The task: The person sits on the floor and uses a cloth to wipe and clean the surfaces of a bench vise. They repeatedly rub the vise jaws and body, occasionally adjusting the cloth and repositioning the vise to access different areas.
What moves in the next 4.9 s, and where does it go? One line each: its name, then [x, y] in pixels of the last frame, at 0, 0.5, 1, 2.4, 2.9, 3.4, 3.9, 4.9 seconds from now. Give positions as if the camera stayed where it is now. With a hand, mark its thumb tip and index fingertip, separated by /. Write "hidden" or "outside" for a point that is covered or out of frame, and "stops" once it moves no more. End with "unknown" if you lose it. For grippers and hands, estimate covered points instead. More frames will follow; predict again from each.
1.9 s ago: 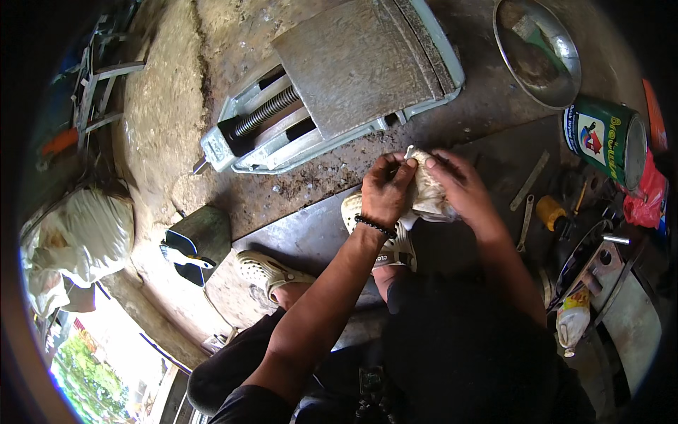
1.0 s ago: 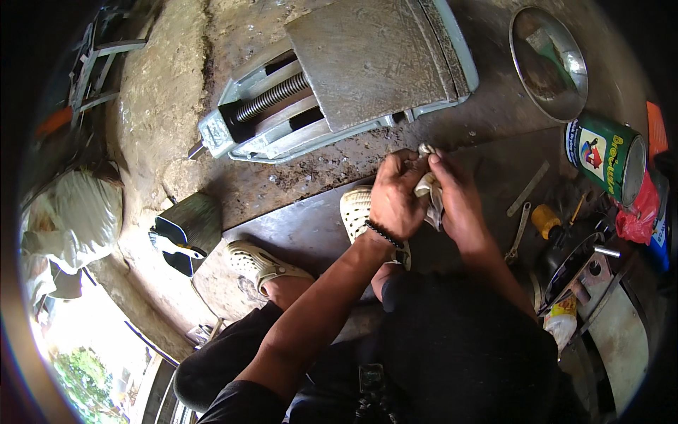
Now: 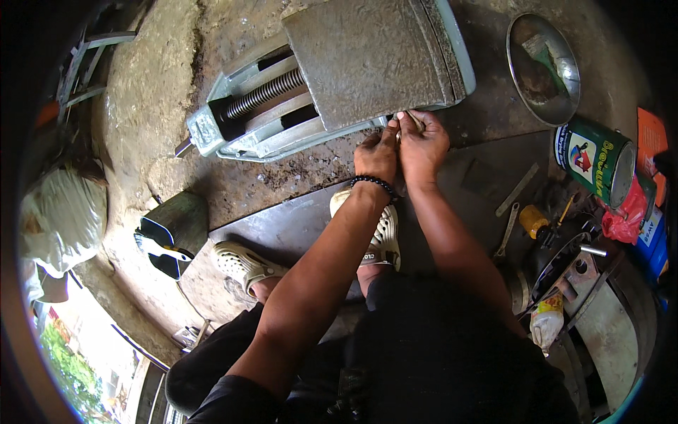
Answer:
stained white cloth rag: [409, 127] [398, 121] [408, 138] [398, 154] [390, 128] [382, 126] [398, 158] [391, 134]
left hand: [393, 121]/[390, 138] [394, 132]/[389, 138] [398, 141]/[397, 151] [386, 156]/[389, 155] [391, 142]/[380, 124] [383, 140]/[375, 127] [395, 164]/[392, 151] [389, 152]/[383, 140]
right hand: [402, 111]/[404, 114] [399, 112]/[400, 118] [404, 129]/[410, 121] [407, 174]/[406, 143] [404, 140]/[391, 113] [396, 133]/[384, 112] [412, 160]/[397, 136] [399, 144]/[385, 125]

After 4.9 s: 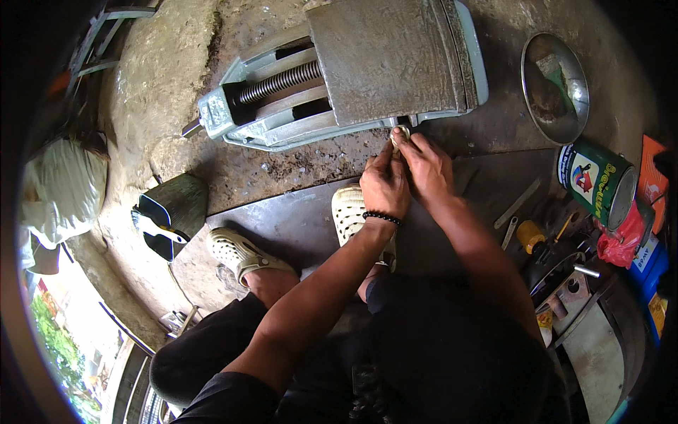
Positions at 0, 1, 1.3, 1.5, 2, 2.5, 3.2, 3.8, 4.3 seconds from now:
stained white cloth rag: [399, 137] [426, 155] [417, 136] [412, 127] [404, 124] [399, 125] [401, 129] [403, 128] [403, 142]
left hand: [396, 154]/[390, 141] [410, 178]/[412, 160] [406, 160]/[408, 136] [401, 144]/[405, 124] [385, 137]/[395, 123] [385, 148]/[394, 128] [399, 155]/[400, 132] [400, 148]/[403, 130] [398, 163]/[403, 148]
right hand: [407, 147]/[395, 127] [411, 152]/[422, 138] [417, 133]/[419, 118] [414, 120]/[418, 107] [395, 125]/[403, 106] [399, 129]/[400, 110] [407, 137]/[402, 115] [406, 129]/[399, 110] [409, 150]/[402, 128]

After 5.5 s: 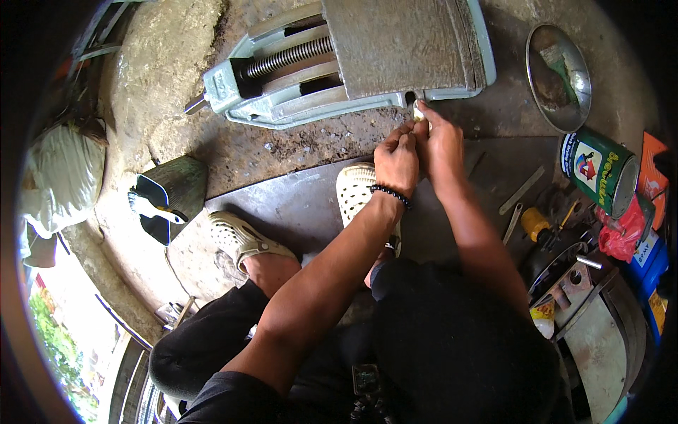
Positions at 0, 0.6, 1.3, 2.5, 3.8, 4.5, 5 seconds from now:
stained white cloth rag: [420, 114] [416, 104] [417, 106] [404, 103] [406, 106] [405, 106] [425, 153]
left hand: [408, 133]/[415, 124] [409, 123]/[411, 112] [413, 128]/[412, 120] [399, 120]/[401, 113] [404, 121]/[408, 114] [402, 127]/[402, 116] [418, 168]/[420, 159]
right hand: [421, 126]/[420, 108] [419, 111]/[419, 91] [424, 115]/[423, 94] [408, 110]/[409, 93] [411, 110]/[403, 97] [414, 113]/[408, 92] [427, 146]/[421, 129]

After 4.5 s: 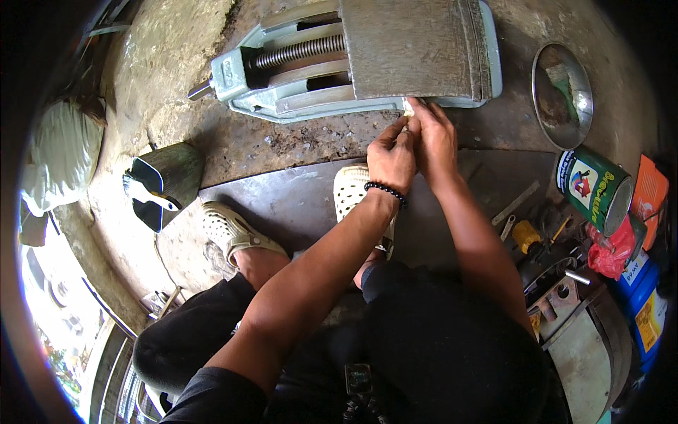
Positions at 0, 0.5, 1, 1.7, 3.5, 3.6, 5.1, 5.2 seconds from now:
stained white cloth rag: [409, 111] [425, 159] [410, 111] [422, 116] [418, 128] [417, 127] [409, 116] [410, 117]
left hand: [404, 132]/[405, 120] [417, 173]/[419, 165] [407, 132]/[406, 120] [415, 137]/[416, 129] [407, 142]/[407, 132] stops
right hand: [417, 119]/[413, 97] [428, 152]/[423, 135] [415, 120]/[409, 98] [423, 127]/[424, 111] [421, 125]/[424, 109] [421, 124]/[424, 108] [416, 119]/[411, 100] [417, 122]/[411, 103]

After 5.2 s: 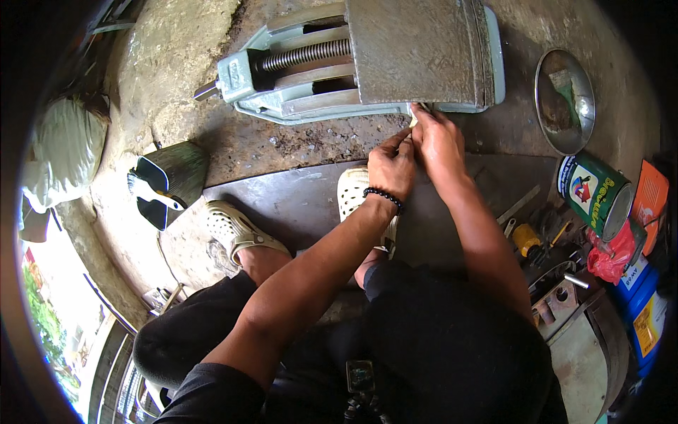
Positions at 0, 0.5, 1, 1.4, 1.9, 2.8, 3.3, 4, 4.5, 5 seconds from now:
stained white cloth rag: [413, 121] [424, 137] [415, 121] [431, 175] [405, 128] [461, 173] [524, 224] hidden [589, 231] [558, 177]
left hand: [407, 142]/[408, 133] [416, 157]/[416, 147] [412, 143]/[413, 136] [420, 186]/[422, 180] [399, 143]/[399, 129] [440, 194]/[447, 189] [292, 221]/[288, 201] [119, 339]/[108, 285] [492, 277]/[485, 221] [502, 207]/[498, 205]
right hand: [421, 126]/[415, 107] [429, 143]/[428, 122] [423, 131]/[416, 109] [433, 176]/[436, 151] [409, 118]/[415, 111] [455, 172]/[463, 149] [586, 241]/[592, 223] unknown

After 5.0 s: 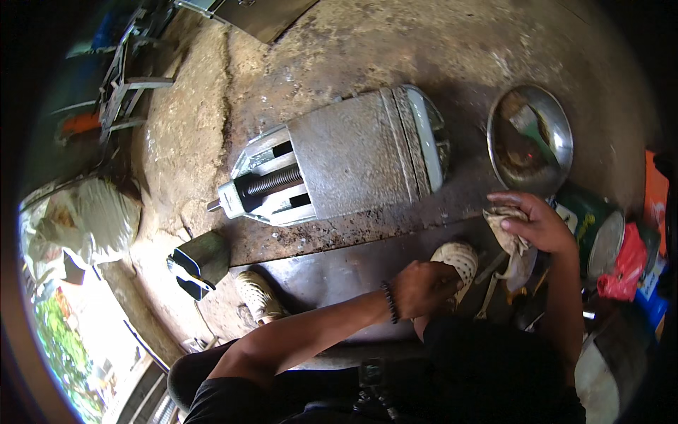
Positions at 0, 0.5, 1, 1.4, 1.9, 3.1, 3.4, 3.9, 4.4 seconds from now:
stained white cloth rag: [513, 240] [459, 191] [306, 194] [315, 145] [318, 144] [328, 165] [364, 207] [425, 233] [327, 132]
left hand: [451, 281]/[452, 278] [432, 196]/[388, 140] [368, 157]/[364, 143] [378, 116]/[371, 110] [377, 101]/[372, 99] [379, 120]/[375, 121] [362, 168]/[369, 169] [412, 220]/[434, 205] [242, 361]/[217, 316]
right hand: [502, 223]/[491, 197] [476, 166]/[455, 128] [510, 217]/[505, 190] [490, 215]/[487, 192] [487, 225]/[488, 202] [488, 219]/[488, 199] [475, 216]/[473, 196] [412, 279]/[423, 195] [362, 146]/[318, 127]

